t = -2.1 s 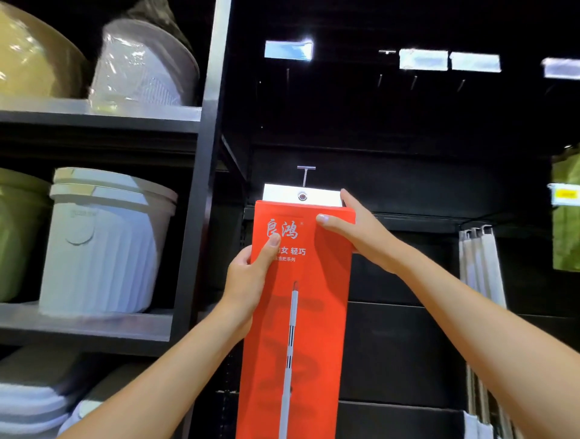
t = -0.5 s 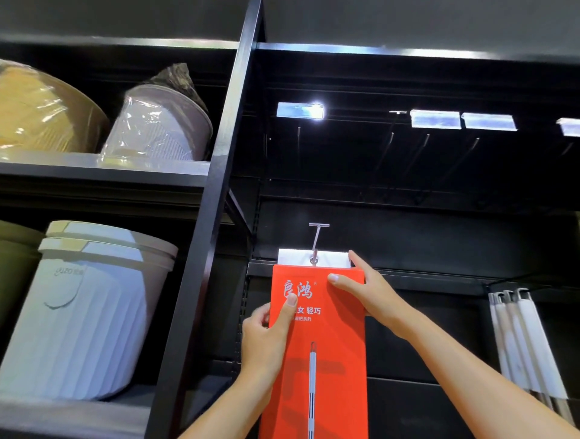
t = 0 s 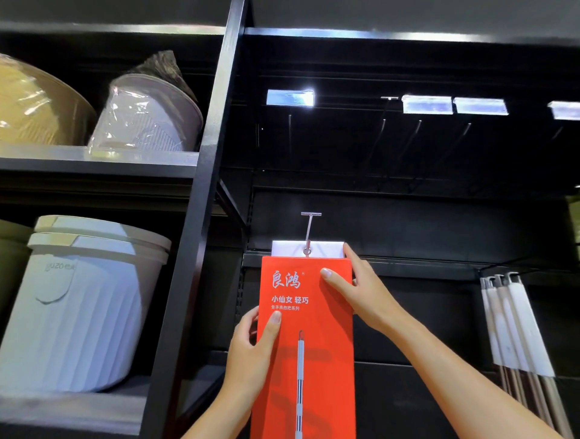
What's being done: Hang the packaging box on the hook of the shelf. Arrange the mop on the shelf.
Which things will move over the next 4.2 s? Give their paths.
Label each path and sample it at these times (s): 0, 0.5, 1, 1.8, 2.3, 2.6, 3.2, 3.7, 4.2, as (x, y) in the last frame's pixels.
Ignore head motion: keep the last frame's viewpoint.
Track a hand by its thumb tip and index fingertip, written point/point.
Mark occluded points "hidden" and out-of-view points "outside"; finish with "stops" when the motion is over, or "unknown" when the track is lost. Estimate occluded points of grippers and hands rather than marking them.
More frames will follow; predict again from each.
red mop packaging box: (304, 367) (300, 424) (299, 427) (294, 415) (295, 416) (293, 416) (287, 414) (296, 422) (296, 422)
left hand: (280, 309)/(270, 304) (271, 418)/(277, 407) outside outside outside outside outside outside outside
right hand: (323, 268)/(329, 246) (349, 437)/(340, 427) outside outside outside outside outside outside outside

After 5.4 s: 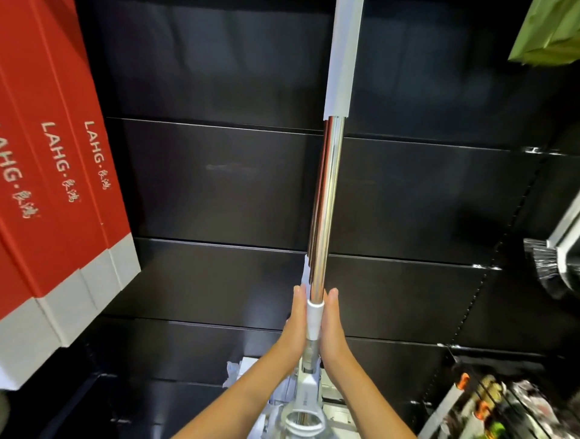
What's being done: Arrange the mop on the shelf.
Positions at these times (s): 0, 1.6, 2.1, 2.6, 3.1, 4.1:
white mop with steel handle: (316, 294) (315, 299) (314, 303) (318, 305) (318, 305) (328, 320)
left hand: (308, 283)/(326, 291) (295, 277)/(307, 287) (296, 305)/(310, 311) (283, 350)/(279, 340) outside/(233, 428) outside/(243, 423)
right hand: (326, 290)/(298, 292) (327, 272)/(310, 280) (328, 308)/(312, 311) (332, 344)/(326, 341) outside/(345, 437) outside/(361, 425)

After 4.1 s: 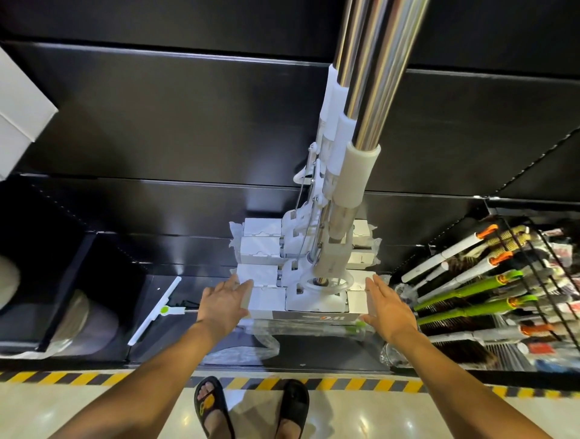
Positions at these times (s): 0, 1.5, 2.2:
white mop with steel handle: (357, 177) (350, 179) (341, 173)
left hand: (246, 308)/(250, 276) (280, 310)/(266, 262) (305, 302)/(294, 260)
right hand: (362, 315)/(372, 275) (320, 321)/(341, 264) (311, 304)/(321, 263)

